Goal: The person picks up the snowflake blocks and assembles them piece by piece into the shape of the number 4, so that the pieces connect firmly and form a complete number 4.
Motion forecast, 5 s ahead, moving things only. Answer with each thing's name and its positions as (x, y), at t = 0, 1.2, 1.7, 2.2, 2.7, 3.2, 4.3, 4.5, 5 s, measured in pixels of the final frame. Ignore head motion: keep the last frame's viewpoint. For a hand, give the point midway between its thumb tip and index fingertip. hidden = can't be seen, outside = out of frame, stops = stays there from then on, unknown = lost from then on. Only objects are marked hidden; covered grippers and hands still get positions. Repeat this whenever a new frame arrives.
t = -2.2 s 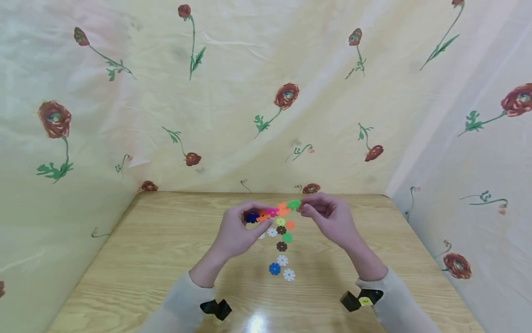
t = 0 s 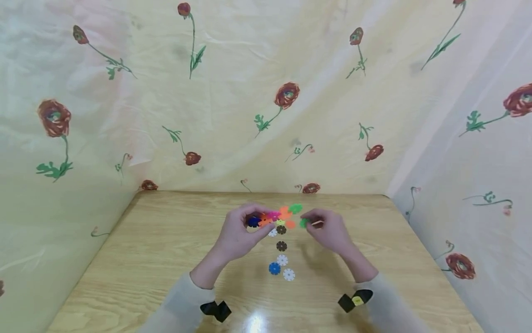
green snowflake block: (303, 223) (302, 215) (303, 218) (303, 219) (304, 215) (306, 212) (303, 198) (304, 202) (305, 207)
brown snowflake block: (282, 246) (282, 246) (282, 246) (282, 246) (282, 246) (282, 246) (282, 246) (284, 247) (295, 255)
right hand: (312, 223) (311, 211) (312, 215) (312, 216) (312, 211) (314, 206) (292, 254) (294, 256) (300, 258)

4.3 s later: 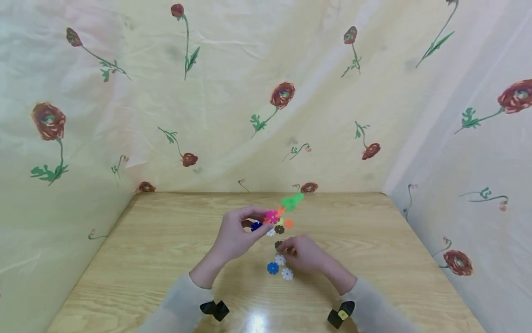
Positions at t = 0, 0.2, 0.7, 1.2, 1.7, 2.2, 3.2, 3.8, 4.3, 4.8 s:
green snowflake block: (298, 198) (300, 202) (301, 206) (304, 209) (302, 207) (303, 210) (303, 213) (296, 217) (294, 217) (302, 208)
brown snowflake block: (279, 246) (281, 247) (292, 255) (301, 246) (307, 217) (317, 204) (312, 210) (305, 216) (303, 217) (310, 205)
right hand: (290, 253) (292, 255) (297, 257) (304, 245) (316, 217) (329, 202) (324, 207) (318, 217) (317, 217) (321, 203)

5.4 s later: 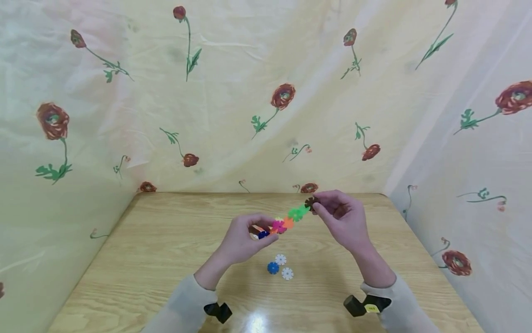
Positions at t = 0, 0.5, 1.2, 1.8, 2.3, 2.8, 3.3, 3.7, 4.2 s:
multicolored snowflake block assembly: (280, 226) (277, 222) (269, 214) (268, 214) (269, 214) (270, 210) (276, 212) (278, 211) (288, 204)
green snowflake block: (303, 210) (295, 204) (285, 195) (285, 196) (285, 194) (282, 186) (288, 187) (290, 186) (303, 180)
brown snowflake block: (311, 203) (302, 195) (292, 186) (293, 187) (291, 185) (287, 175) (293, 175) (296, 175) (311, 170)
white snowflake block: (288, 274) (288, 274) (288, 274) (289, 275) (293, 263) (282, 230) (281, 229) (284, 225) (289, 220)
left hand: (287, 232) (284, 229) (277, 220) (276, 220) (276, 218) (278, 217) (283, 218) (286, 217) (284, 221)
right hand: (323, 202) (319, 207) (297, 257) (294, 278) (296, 265) (295, 232) (292, 229) (286, 230) (293, 222)

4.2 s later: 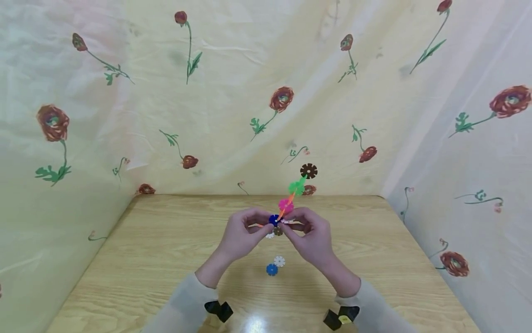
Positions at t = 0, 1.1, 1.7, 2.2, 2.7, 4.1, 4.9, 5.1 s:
green snowflake block: (302, 181) (310, 186) (315, 191) (303, 181) (304, 181) (305, 180) (310, 185) (309, 186)
brown snowflake block: (309, 171) (318, 178) (325, 184) (312, 173) (314, 173) (315, 173) (319, 178) (318, 179)
white snowflake block: (288, 221) (281, 220) (283, 223) (279, 214) (279, 215) (278, 213) (279, 218) (279, 219)
white snowflake block: (279, 262) (279, 262) (279, 262) (279, 262) (279, 262) (292, 219) stops
left hand: (283, 222) (280, 220) (283, 222) (275, 217) (274, 216) (273, 216) (277, 219) (277, 219)
right hand: (291, 223) (293, 223) (296, 225) (296, 227) (288, 263) (301, 220) stops

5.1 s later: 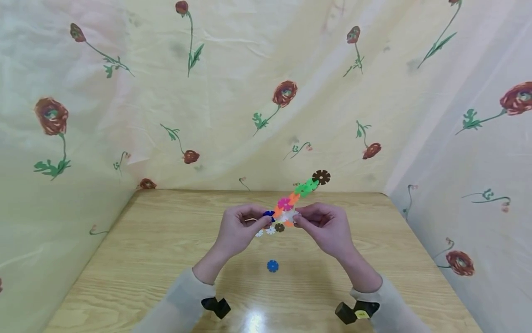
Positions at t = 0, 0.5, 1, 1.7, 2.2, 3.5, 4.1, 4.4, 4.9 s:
multicolored snowflake block assembly: (285, 203) (286, 207) (286, 205) (280, 211) (273, 209) stops
green snowflake block: (312, 184) (313, 188) (313, 186) (303, 190) (293, 187) stops
brown snowflake block: (321, 177) (323, 181) (322, 179) (310, 183) (300, 178) stops
white snowflake block: (291, 216) (290, 218) (289, 217) (285, 221) (283, 219) stops
orange snowflake block: (288, 224) (288, 224) (288, 224) (288, 224) (288, 224) (295, 229) (299, 233) (302, 233) (298, 212)
left hand: (279, 217) (280, 220) (281, 220) (291, 221) (284, 218) stops
right hand: (305, 217) (305, 220) (303, 218) (298, 220) (306, 213) (301, 232) (304, 234) (308, 232) (308, 215)

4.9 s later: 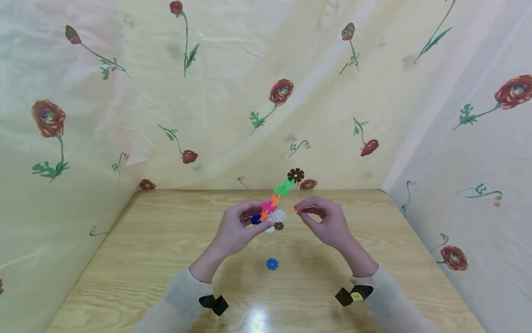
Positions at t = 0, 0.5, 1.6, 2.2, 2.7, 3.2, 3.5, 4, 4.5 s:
green snowflake block: (288, 184) (289, 185) (291, 193) (300, 194) (291, 190) (286, 190) stops
brown snowflake block: (296, 175) (297, 176) (298, 183) (309, 186) (300, 182) (295, 183) stops
white snowflake block: (279, 216) (280, 216) (281, 224) (278, 224) (276, 219) (270, 216) stops
orange snowflake block: (296, 210) (291, 213) (290, 221) (287, 222) (282, 219) (279, 218) stops
brown snowflake block: (278, 226) (278, 226) (278, 226) (278, 226) (278, 226) (278, 226) (278, 226) (279, 228) (289, 238)
right hand: (306, 212) (305, 219) (305, 228) (301, 229) (295, 224) (297, 212) (294, 221) (288, 235) (293, 239)

